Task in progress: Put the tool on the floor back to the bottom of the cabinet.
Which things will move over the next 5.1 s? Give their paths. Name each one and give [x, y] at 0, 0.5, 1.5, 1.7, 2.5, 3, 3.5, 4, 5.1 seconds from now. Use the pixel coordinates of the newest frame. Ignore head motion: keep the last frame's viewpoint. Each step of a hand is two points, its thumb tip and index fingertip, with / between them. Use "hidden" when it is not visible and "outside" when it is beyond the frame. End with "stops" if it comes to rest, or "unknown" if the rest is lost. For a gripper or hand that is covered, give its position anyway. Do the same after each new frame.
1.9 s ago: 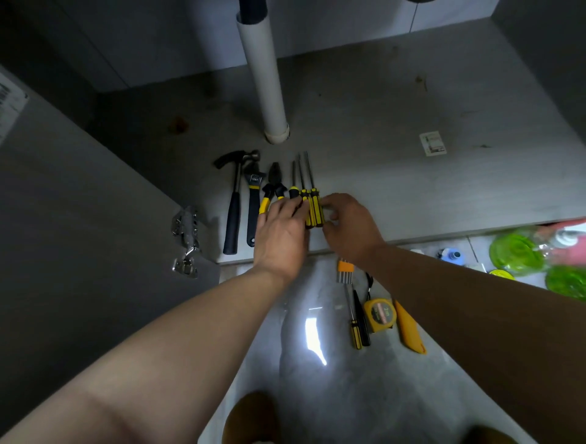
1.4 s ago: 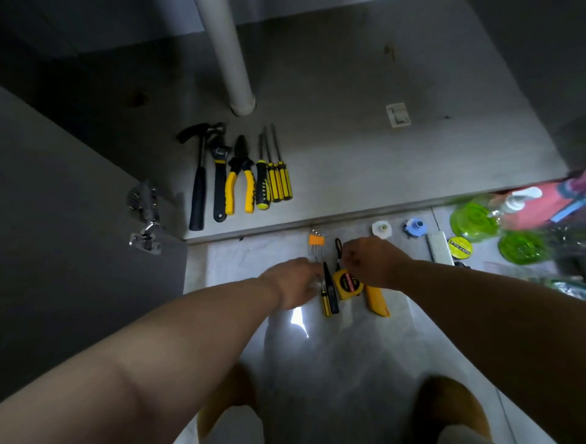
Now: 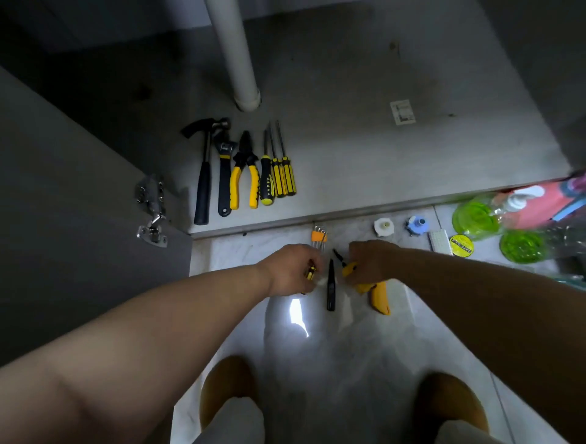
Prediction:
small yellow-black screwdriver: [312, 266] [315, 167] [300, 167] [300, 167] [300, 167] [300, 167] [300, 167] [300, 167] hidden
yellow tape measure: [357, 277] [367, 158] [360, 168] stops
yellow utility knife: [379, 293] [379, 293] [379, 293] [381, 278] [351, 195] [315, 164] [336, 162] stops
black tester pen: [331, 285] [331, 285] [331, 285] [331, 285] [317, 276] [296, 241] [319, 177] [392, 160] [384, 154]
hex key set in orange holder: [319, 237] [319, 237] [319, 237] [319, 237] [319, 237] [319, 237] [319, 237] hidden [343, 164]
left hand: [310, 282]/[321, 271] [323, 196]/[320, 169] [332, 236]/[338, 230] [328, 269]/[324, 272] [324, 280]/[317, 275] [300, 239]/[302, 240] [324, 174]/[319, 180] [332, 249]/[336, 231] [335, 164]/[337, 162]
right hand: [348, 280]/[357, 263] [358, 157]/[370, 148] [382, 214]/[402, 230] [373, 274]/[390, 273] [338, 220]/[350, 218] [314, 179]/[329, 175] [325, 199]/[336, 189] [393, 175]/[401, 175] [393, 163]/[392, 160]

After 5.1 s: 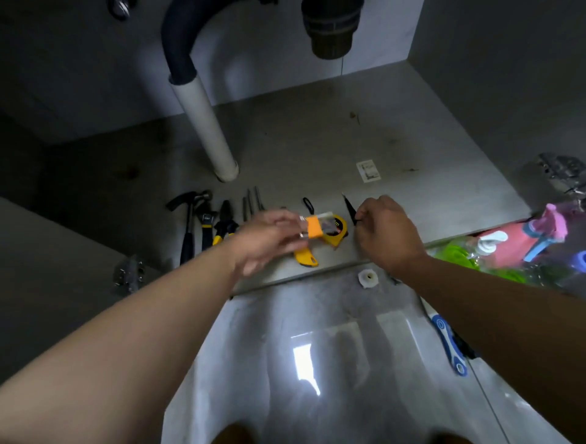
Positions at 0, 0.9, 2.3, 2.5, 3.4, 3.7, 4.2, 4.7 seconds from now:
yellow utility knife: [302, 251] [296, 233] [285, 223] [286, 225] [297, 227] stops
hex key set in orange holder: [314, 227] [286, 190] stops
white plastic fitting: [368, 278] [368, 278] [368, 278] [368, 278] [368, 278] [368, 278] [358, 254] [346, 223]
blue plastic fitting: [400, 272] [400, 272] [400, 272] [400, 272] [400, 272] [400, 272] [395, 288] [376, 243]
left hand: [306, 229]/[307, 226] [279, 247]/[276, 229] [254, 262]/[262, 220] [250, 272]/[265, 223] [404, 326]/[406, 283] [378, 322]/[392, 284] [353, 310]/[370, 294] [353, 238]/[355, 223]
right hand: [362, 221]/[360, 218] [305, 266]/[293, 233] [303, 258]/[286, 227] [302, 260]/[290, 229] [465, 303]/[452, 282] [425, 309]/[415, 278] [402, 295]/[391, 275] [382, 245]/[382, 240]

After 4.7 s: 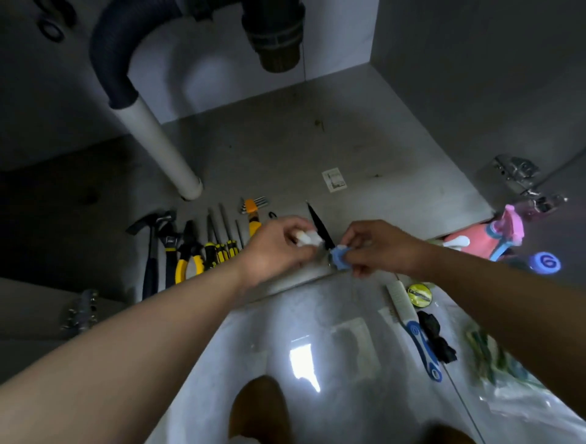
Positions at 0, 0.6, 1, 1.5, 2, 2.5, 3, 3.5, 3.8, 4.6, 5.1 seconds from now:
white plastic fitting: [309, 239] [284, 189] stops
blue plastic fitting: [341, 257] [310, 179] stops
blue and white brush: [413, 328] [413, 328] [413, 328] [413, 328] [412, 328] [376, 326] [384, 269] [339, 218] [342, 211] [330, 212] [321, 208]
black bundled strap: [437, 337] [437, 337] [437, 337] [437, 337] [431, 330] [421, 344] [403, 307] [391, 218] [372, 210] [390, 214] [389, 217]
left hand: [316, 255]/[318, 239] [286, 196]/[286, 180] [281, 195]/[279, 183] [417, 344]/[424, 329] [425, 372]/[424, 344] [386, 366]/[383, 357] [363, 317]/[386, 303] [356, 252]/[356, 237] [361, 246]/[361, 228] [345, 237]/[328, 221] [336, 223]/[340, 227]
right hand: [345, 260]/[346, 254] [314, 176]/[316, 175] [325, 177]/[322, 162] [450, 308]/[440, 310] [431, 347]/[446, 334] [432, 354]/[435, 345] [407, 325]/[417, 326] [392, 230]/[401, 233] [367, 227]/[370, 227] [388, 226]/[401, 221] [339, 235]/[334, 245]

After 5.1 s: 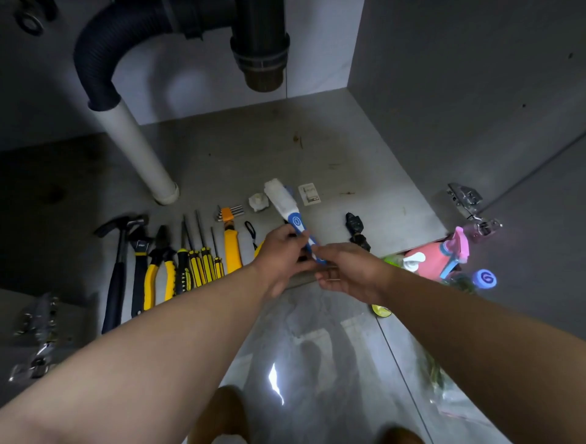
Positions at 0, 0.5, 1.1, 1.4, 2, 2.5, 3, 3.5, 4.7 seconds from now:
blue plastic fitting: [282, 193] [282, 193] [282, 193] [282, 193] [282, 193] [275, 183] [264, 187] [258, 184] [258, 184]
blue and white brush: [295, 221] [308, 227] [310, 230] [305, 235] [303, 222] [315, 232] stops
black bundled strap: [357, 233] [357, 233] [357, 233] [357, 233] [357, 233] [348, 227] [325, 222] [331, 223] [331, 223]
tape roll with yellow label: [382, 309] [382, 309] [382, 309] [382, 309] [382, 309] [382, 309] [382, 309] [382, 309] [370, 342]
left hand: [308, 235]/[312, 239] [307, 240]/[309, 247] [282, 265]/[293, 233] [275, 268]/[290, 233] [278, 254]/[287, 225] [276, 203]/[286, 183] [260, 197]/[265, 184] [331, 251]/[342, 243] [377, 355]/[375, 340]
right hand: [311, 247]/[306, 256] [322, 248]/[323, 253] [318, 266]/[322, 253] [313, 271]/[316, 253] [316, 256]/[314, 237] [349, 243]/[346, 223] [328, 238]/[322, 213] [377, 289]/[389, 298] [488, 393]/[520, 393]

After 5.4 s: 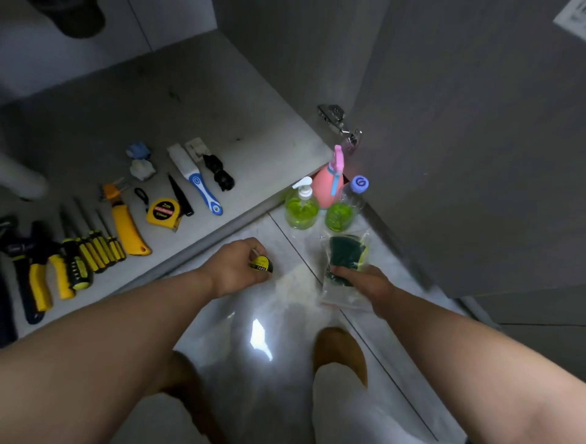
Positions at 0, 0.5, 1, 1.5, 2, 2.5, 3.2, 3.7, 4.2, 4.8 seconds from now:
tape roll with yellow label: [261, 264] [182, 161] [199, 136] [199, 137] stops
clear bag of sponges: [346, 264] [260, 176] [256, 120] [219, 109] [205, 126] [244, 105] [212, 123] [215, 125] [234, 98] [226, 108]
left hand: [269, 277]/[267, 261] [195, 175]/[189, 153] [203, 147]/[200, 126] [201, 85]/[220, 104] [207, 100]/[202, 127] [181, 128]/[186, 142] [208, 115]/[167, 98] [203, 110]/[194, 99] [163, 135]/[160, 134] [164, 147]/[164, 139]
right hand: [330, 269]/[342, 274] [251, 199]/[253, 180] [242, 120]/[251, 124] [211, 115]/[206, 121] [195, 131]/[206, 135] [246, 129]/[247, 126] [213, 107]/[207, 115] [207, 110]/[208, 111] [226, 90]/[235, 89] [221, 95]/[241, 100]

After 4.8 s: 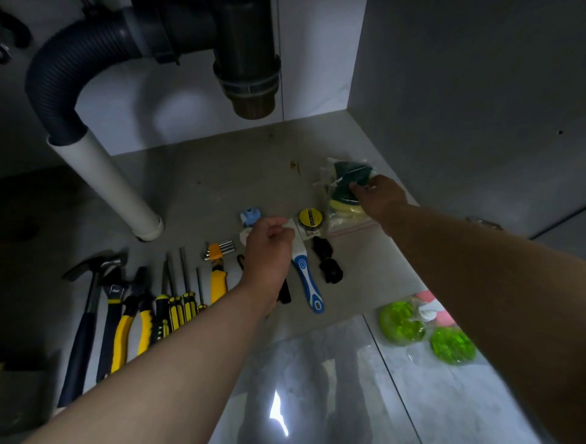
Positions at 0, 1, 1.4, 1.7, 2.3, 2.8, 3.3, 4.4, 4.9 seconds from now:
green soap pump bottle: [406, 320] [406, 320] [420, 328] [400, 341] [392, 297] [362, 268] [384, 266] [423, 219] [426, 221]
clear bottle with blue cap: [455, 345] [455, 345] [455, 345] [471, 344] [502, 308] [431, 178] [410, 175] [419, 170] [419, 170]
left hand: [285, 228]/[286, 218] [429, 310]/[430, 276] [438, 332]/[450, 319] [416, 331]/[430, 335] [401, 262]/[410, 259] [359, 233]/[366, 225] [384, 244]/[397, 229] [362, 254]/[372, 243] [369, 267]/[383, 256]
right hand: [351, 181]/[367, 187] [478, 300]/[488, 325] [501, 366]/[541, 366] [495, 340]/[518, 344] [573, 265]/outside [461, 147]/[465, 141] [431, 159]/[441, 115] [415, 216]/[449, 203] [448, 230]/[467, 215]

